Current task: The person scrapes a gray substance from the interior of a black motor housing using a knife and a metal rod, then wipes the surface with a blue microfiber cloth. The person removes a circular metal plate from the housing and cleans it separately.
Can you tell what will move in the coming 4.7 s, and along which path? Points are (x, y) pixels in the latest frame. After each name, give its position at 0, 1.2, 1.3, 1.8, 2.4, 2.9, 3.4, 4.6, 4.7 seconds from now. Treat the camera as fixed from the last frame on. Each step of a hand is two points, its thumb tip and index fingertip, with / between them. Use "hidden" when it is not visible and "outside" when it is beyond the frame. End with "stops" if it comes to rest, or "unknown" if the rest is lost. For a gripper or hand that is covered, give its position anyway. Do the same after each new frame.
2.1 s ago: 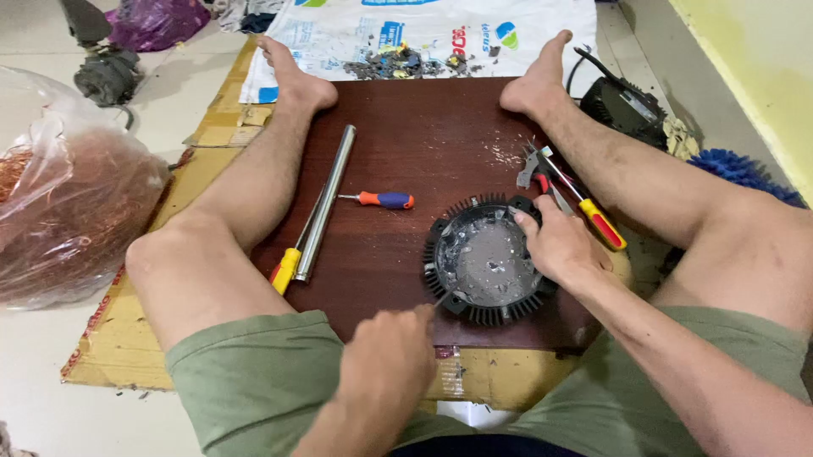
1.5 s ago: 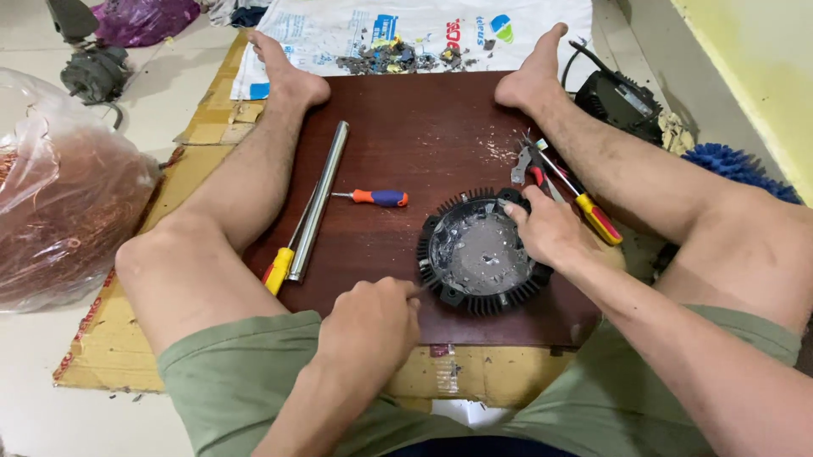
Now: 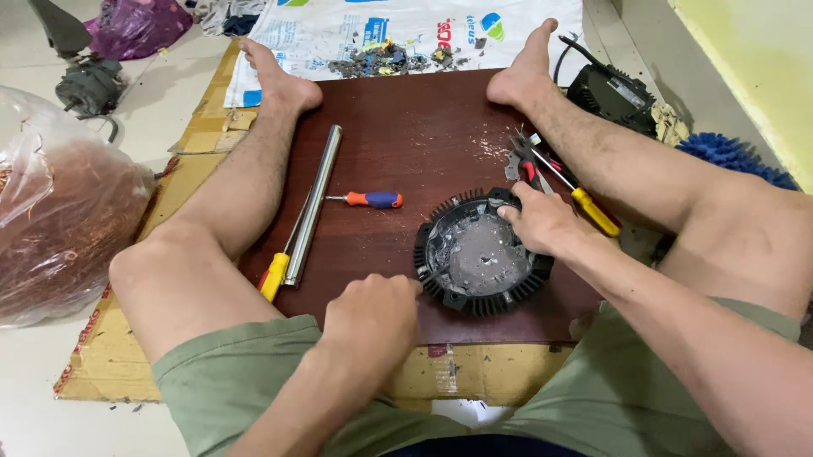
screwdriver with dark blue handle: (426, 281) (422, 272) (435, 264) (430, 283) (437, 275) (442, 269) (440, 269) (442, 281) (439, 285)
left hand: (393, 308)/(407, 310) (409, 290)/(421, 283) (423, 299)/(434, 283) (414, 301)/(426, 301) (434, 295)/(435, 292) (437, 299)/(439, 279) (424, 304)/(439, 272) (431, 307)/(442, 290) (430, 310)/(437, 286)
right hand: (503, 209)/(511, 198) (499, 209)/(505, 198) (503, 211)/(509, 199) (501, 217)/(509, 207) (507, 216)/(514, 205) (511, 214)/(519, 202) (511, 212)/(525, 211) stops

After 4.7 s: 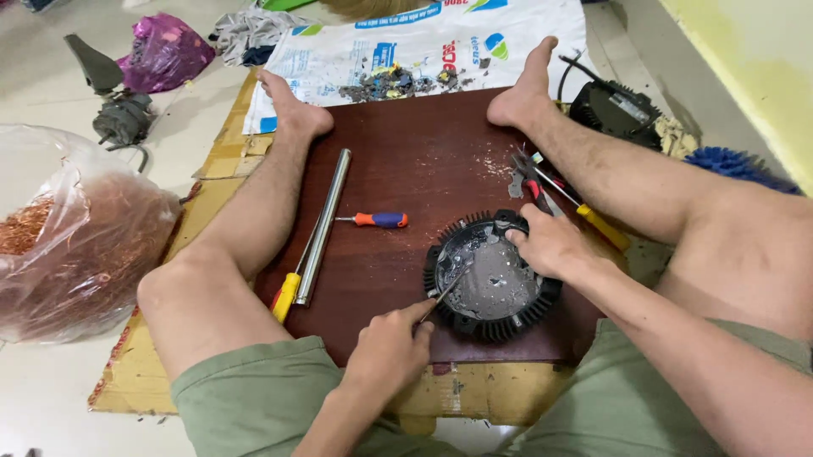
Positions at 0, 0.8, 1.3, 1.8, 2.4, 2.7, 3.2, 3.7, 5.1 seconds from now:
screwdriver with dark blue handle: (437, 302) (446, 286) (419, 297) (429, 303) (444, 309) (432, 292) (424, 300) hidden (434, 307)
left hand: (426, 327)/(435, 303) (424, 318)/(441, 300) (402, 323)/(414, 303) (419, 319)/(432, 303) (438, 315)/(447, 302) (428, 304)/(432, 287) (410, 311)/(421, 305) (420, 312)/(423, 307) (422, 323)/(430, 309)
right hand: (509, 233)/(525, 231) (508, 220)/(528, 217) (500, 228)/(520, 230) (501, 230)/(514, 221) (501, 224)/(522, 225) (504, 224)/(525, 226) (506, 221)/(518, 213) (503, 220)/(519, 214) (518, 221)/(542, 235)

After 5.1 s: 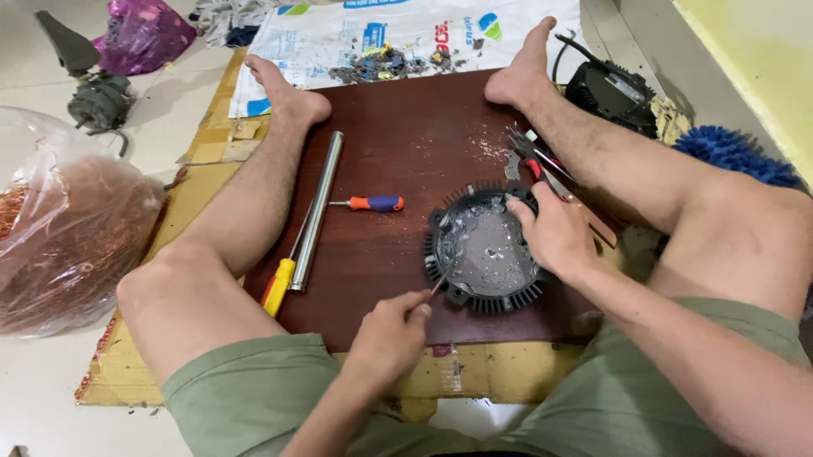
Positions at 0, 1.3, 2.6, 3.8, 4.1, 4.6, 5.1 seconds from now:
screwdriver with dark blue handle: (433, 292) hidden (415, 298) (416, 296) (418, 296) (433, 290) (444, 292)
gray crescent-shaped piece: hidden hidden (465, 244) (457, 127) (458, 156) stops
left hand: (423, 309)/(429, 294) (415, 286)/(412, 275) (400, 310)/(412, 303) (400, 306)/(412, 300) (400, 309)/(412, 304) (418, 306)/(433, 295) (431, 310)/(445, 300)
right hand: (511, 200)/(535, 213) (487, 196)/(497, 187) (469, 243)/(471, 249) (471, 101)/(460, 106) (484, 180)/(505, 165) (517, 183)/(528, 192) (507, 189)/(514, 181)

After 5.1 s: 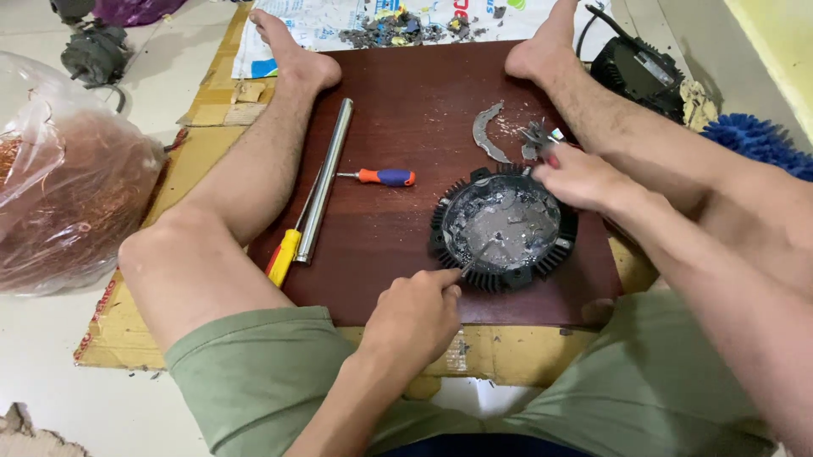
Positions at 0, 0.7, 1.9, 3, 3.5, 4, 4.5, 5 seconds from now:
black finned round motor housing: (503, 227) (507, 231) (513, 226) (516, 229) (515, 227) (522, 229) (514, 242) (507, 248)
screwdriver with dark blue handle: (462, 273) (493, 254) (498, 272) (469, 265) (466, 266) (483, 227) (472, 245) (446, 259)
left hand: (448, 290)/(462, 281) (482, 295)/(486, 290) (492, 283)/(494, 269) (462, 311)/(462, 299) (450, 283)/(456, 288) (463, 254)/(467, 253) (462, 254)/(470, 258) (438, 267)/(442, 266)
right hand: (532, 169)/(537, 161) (526, 176)/(524, 174) (532, 168)/(533, 170) (539, 171)/(539, 167) (540, 170)/(538, 167) (544, 179)/(543, 178) (529, 189)/(525, 188) (531, 196)/(526, 195)

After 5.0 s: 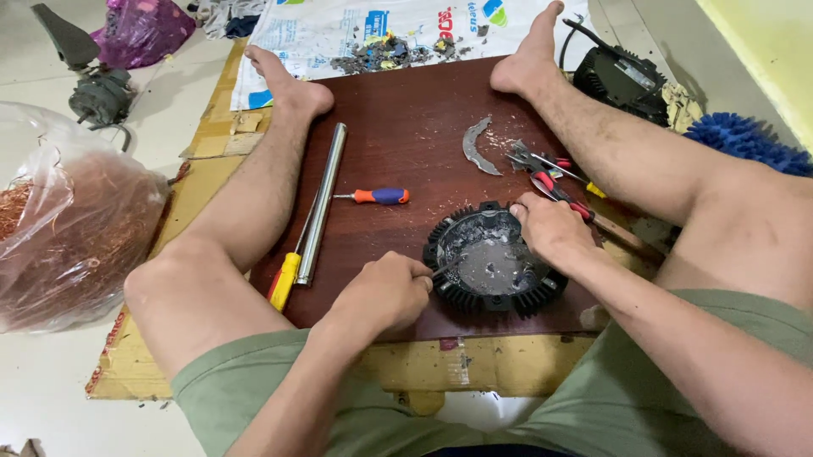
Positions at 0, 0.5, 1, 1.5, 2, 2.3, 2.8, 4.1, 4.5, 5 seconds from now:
screwdriver with dark blue handle: (436, 273) (452, 267) (452, 273) (451, 274) (438, 265) (431, 289) (434, 295) (433, 249) (418, 270) (410, 292)
blue microfiber mitt: (744, 141) (744, 141) (744, 141) (744, 141) (733, 136) (725, 132) (713, 126) (506, 184) (447, 203) (548, 110)
left hand: (427, 282)/(432, 280) (445, 299)/(448, 295) (443, 301)/(444, 288) (443, 300)/(446, 279) (430, 289)/(436, 267) (425, 286)/(442, 271) (429, 290)/(437, 276) (426, 247)/(434, 228) (415, 254)/(430, 235) (405, 287)/(420, 267)
right hand: (518, 206)/(514, 205) (520, 206)/(519, 201) (519, 196)/(526, 197) (515, 192)/(526, 196) (525, 201)/(527, 197) (525, 193)/(533, 200) outside/(511, 29) (561, 120)/(525, 112) (445, 176)/(452, 187) (532, 101)/(557, 77)

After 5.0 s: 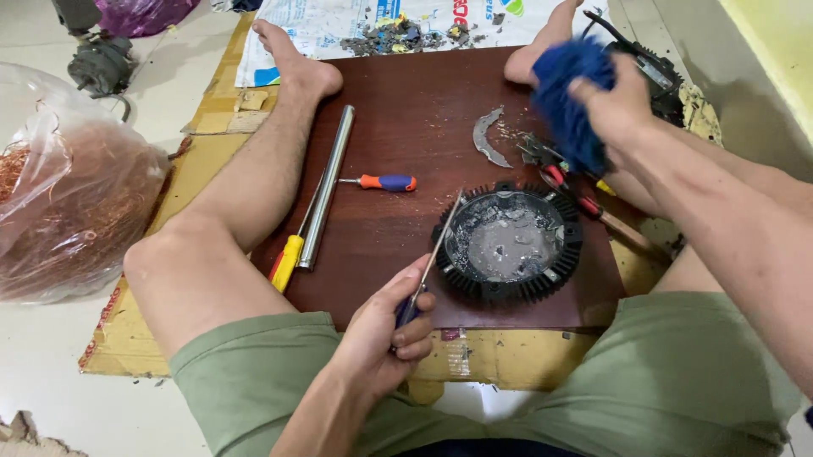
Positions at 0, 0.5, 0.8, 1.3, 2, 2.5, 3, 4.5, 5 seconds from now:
black finned round motor housing: (507, 241) (507, 242) (506, 244) (513, 247) (506, 249) (504, 258) (496, 262) (510, 222) (507, 227)
screwdriver with dark blue handle: (423, 279) (454, 271) (465, 259) (467, 255) (482, 268) (451, 277) (441, 285) (452, 284) (447, 281)
blue microfiber mitt: (573, 102) (542, 142) stops
left hand: (418, 273)/(434, 255) (442, 293)/(456, 286) (461, 302)/(463, 287) (462, 279)/(468, 261) (465, 313)/(477, 301) (441, 290)/(448, 282) (426, 304)/(433, 302) (444, 291)/(451, 277) (441, 304)/(444, 283)
right hand: (558, 91)/(585, 68) (524, 183)/(526, 185) (525, 189)/(527, 190) (529, 195)/(533, 197) (529, 196)/(537, 204) (525, 208)/(528, 209) (520, 208)/(527, 211) (526, 167)/(541, 172) (533, 206)/(536, 188)

